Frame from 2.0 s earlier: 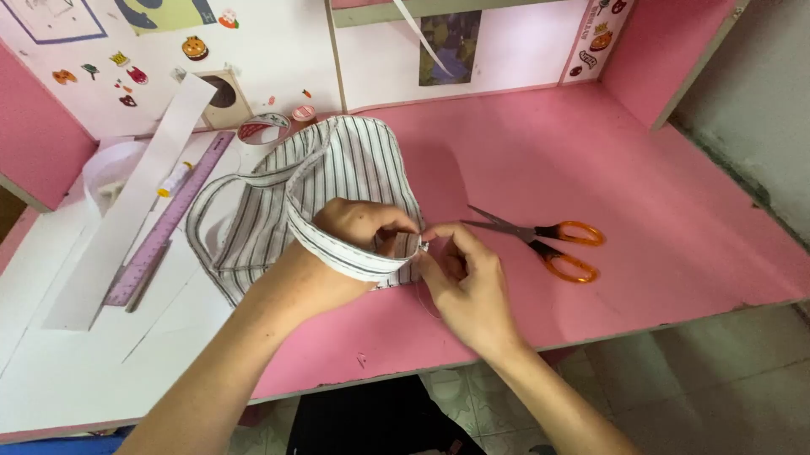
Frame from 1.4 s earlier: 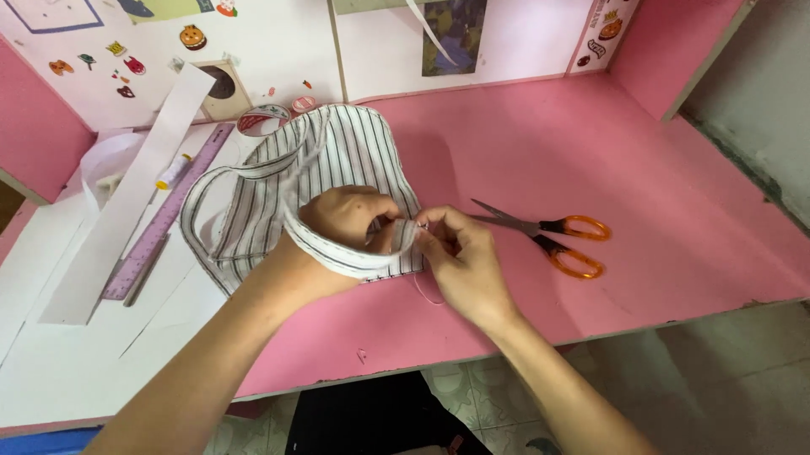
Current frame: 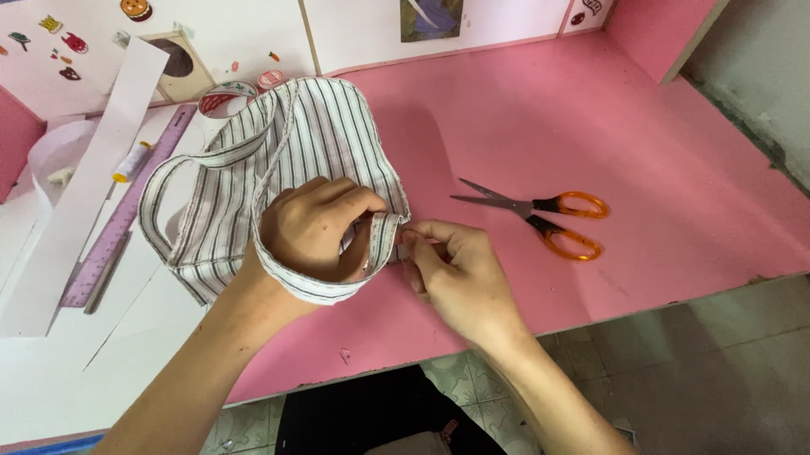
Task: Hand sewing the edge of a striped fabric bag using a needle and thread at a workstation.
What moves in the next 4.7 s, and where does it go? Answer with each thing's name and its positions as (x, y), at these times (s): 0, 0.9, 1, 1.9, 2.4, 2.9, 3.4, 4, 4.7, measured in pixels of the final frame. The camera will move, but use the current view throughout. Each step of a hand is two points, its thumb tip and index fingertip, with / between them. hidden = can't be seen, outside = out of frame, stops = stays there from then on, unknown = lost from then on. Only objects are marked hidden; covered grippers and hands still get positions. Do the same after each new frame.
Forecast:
striped fabric bag: (289, 179) (280, 183) (279, 183) (271, 177) (251, 176) (249, 180) (254, 181) (254, 174) (265, 170)
sewing needle with thread: (401, 233) (405, 232) (403, 229) (433, 217) (451, 210) (437, 156) (506, 180) (492, 192) (402, 167)
left hand: (364, 219)/(375, 218) (374, 235)/(375, 234) (360, 225)/(374, 226) (360, 219)/(364, 221) (347, 210)/(353, 230) (342, 217)/(354, 229) (349, 211)/(357, 234) (336, 243)/(357, 226) (344, 233)/(364, 225)
right hand: (411, 237)/(389, 247) (409, 240)/(394, 264) (404, 236)/(385, 251) (407, 249)/(389, 253) (449, 219)/(447, 196) (476, 110)/(469, 126) (542, 74)/(529, 86) (480, 134)/(453, 107) (414, 154)/(398, 150)

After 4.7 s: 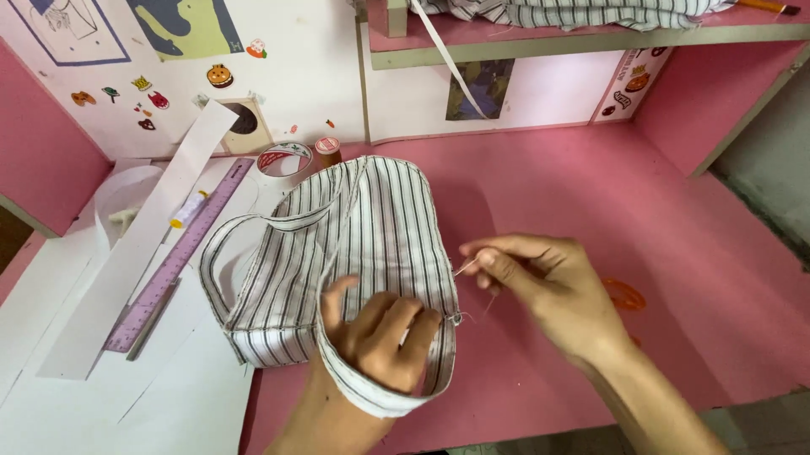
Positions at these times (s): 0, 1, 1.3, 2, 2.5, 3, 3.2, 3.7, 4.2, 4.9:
striped fabric bag: (342, 258) (358, 258) (360, 256) (363, 259) (363, 262) (368, 266) (369, 267) (375, 262) (382, 263) (372, 270)
sewing needle with thread: (467, 265) (456, 317) (456, 318) (453, 306) (452, 309) (458, 312) (454, 313) (461, 314) (457, 307) (448, 318)
left hand: (407, 323)/(428, 318) (431, 329)/(441, 340) (448, 331)/(443, 338) (438, 335)/(444, 342) (442, 323)/(436, 327) (435, 336)/(445, 333) (434, 330)/(443, 330) (436, 334)/(450, 331) (434, 331)/(415, 358) (422, 320)/(435, 326)
right hand: (480, 257)/(463, 248) (459, 306)/(443, 309) (459, 311)/(446, 314) (445, 315)/(440, 299) (446, 315)/(438, 304) (450, 321)/(450, 314) (444, 326)/(446, 321) (448, 316)/(452, 311) (451, 309)/(452, 302) (450, 326)/(449, 314)

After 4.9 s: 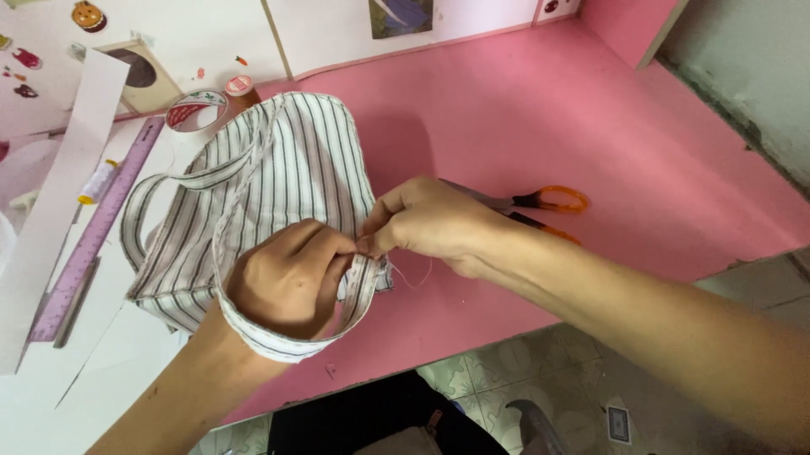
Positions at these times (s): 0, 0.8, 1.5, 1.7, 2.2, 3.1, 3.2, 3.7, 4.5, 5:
striped fabric bag: (259, 207) (253, 203) (216, 212) (202, 222) (211, 220) (208, 225) (209, 222) (209, 220) (219, 217) (204, 209)
sewing needle with thread: (362, 248) (351, 231) (351, 309) (350, 335) (350, 410) (363, 268) (364, 266) (352, 255) (354, 259) (348, 255)
left hand: (330, 253)/(345, 257) (315, 239)/(332, 242) (297, 242)/(309, 244) (292, 245)/(303, 250) (297, 234)/(311, 237) (315, 277)/(338, 242) (307, 274)/(336, 262) (342, 228)/(275, 277) (177, 53)/(136, 134) (306, 258)/(321, 251)
right hand: (366, 255)/(362, 243) (346, 228)/(345, 241) (367, 269)/(340, 284) (338, 263)/(354, 290) outside/(310, 447) (374, 268)/(361, 283) (374, 272)/(360, 279) (351, 257)/(347, 267) (352, 253)/(359, 272) (343, 248)/(341, 262)

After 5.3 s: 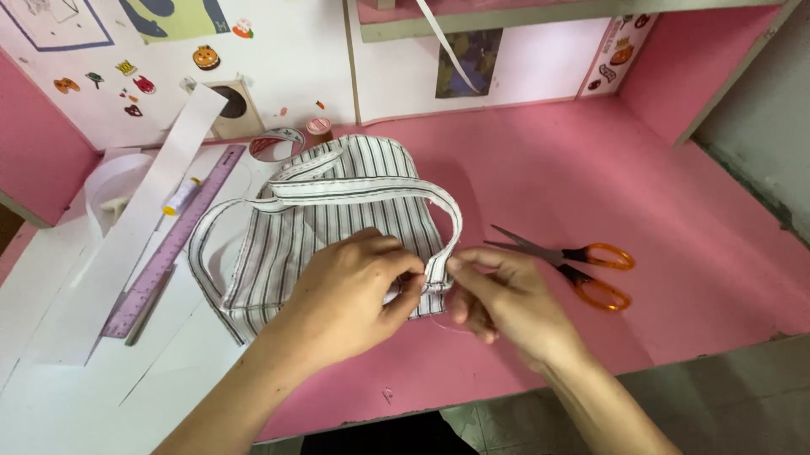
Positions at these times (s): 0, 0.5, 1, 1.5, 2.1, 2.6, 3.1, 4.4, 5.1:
sewing needle with thread: (449, 265) (460, 288) (441, 306) (437, 307) (433, 301) (432, 300) hidden hidden (533, 219)
left hand: (417, 282)/(413, 285) (418, 285)/(418, 286) (418, 282)/(418, 288) (417, 283)/(413, 288) (413, 282)/(397, 290) (414, 282)/(415, 275) (410, 300)/(406, 294) (407, 301)/(406, 301) (405, 301)/(400, 299)
right hand: (450, 265)/(441, 281) (473, 305)/(459, 307) (446, 315)/(423, 327) (444, 314)/(417, 321) (436, 309)/(418, 320) (439, 310)/(409, 308) (431, 313)/(429, 345) (447, 250)/(433, 262) (568, 144)/(570, 148)

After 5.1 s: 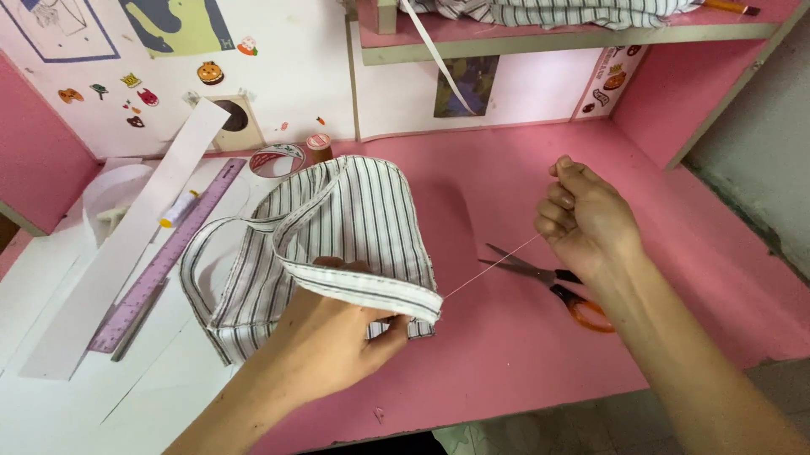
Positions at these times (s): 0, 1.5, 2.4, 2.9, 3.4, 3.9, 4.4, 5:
striped fabric bag: (321, 253) (325, 258) (327, 260) (327, 260) (337, 262) (342, 257) (348, 255) (339, 261)
sewing needle with thread: (525, 243) (516, 236) (420, 294) (422, 295) (427, 304) (424, 304) (427, 300) (414, 298)
left hand: (398, 323)/(392, 321) (400, 315)/(408, 321) (402, 322)/(412, 327) (405, 324)/(415, 327) (407, 328)/(418, 322) (423, 335)/(419, 326) (427, 330)/(423, 326) (387, 332)/(416, 315)
right hand: (560, 171)/(561, 175) (523, 196)/(526, 173) (425, 290)/(411, 287) (424, 293)/(410, 284) (425, 300)/(411, 301) (427, 297)/(412, 296) (428, 294)/(411, 296) (417, 297)/(406, 302)

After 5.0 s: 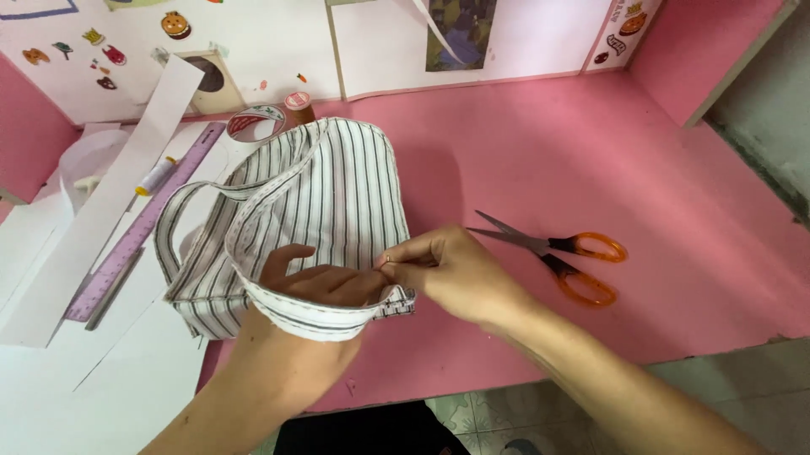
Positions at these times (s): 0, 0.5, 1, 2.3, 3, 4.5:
striped fabric bag: (296, 227) (288, 228) (289, 230) (299, 239) (290, 238) (282, 248)
sewing needle with thread: (381, 268) (376, 273) (385, 272) (387, 280) (400, 284) (392, 313)
left hand: (351, 304)/(382, 286) (358, 300)/(382, 281) (364, 299)/(359, 303) (363, 286)/(374, 290) (416, 325)/(379, 313) (350, 333)/(330, 339)
right hand: (383, 266)/(373, 272) (379, 278)/(366, 273) (381, 277)/(383, 271) (381, 272)/(382, 275) (400, 281)/(385, 273) (375, 311)/(367, 305)

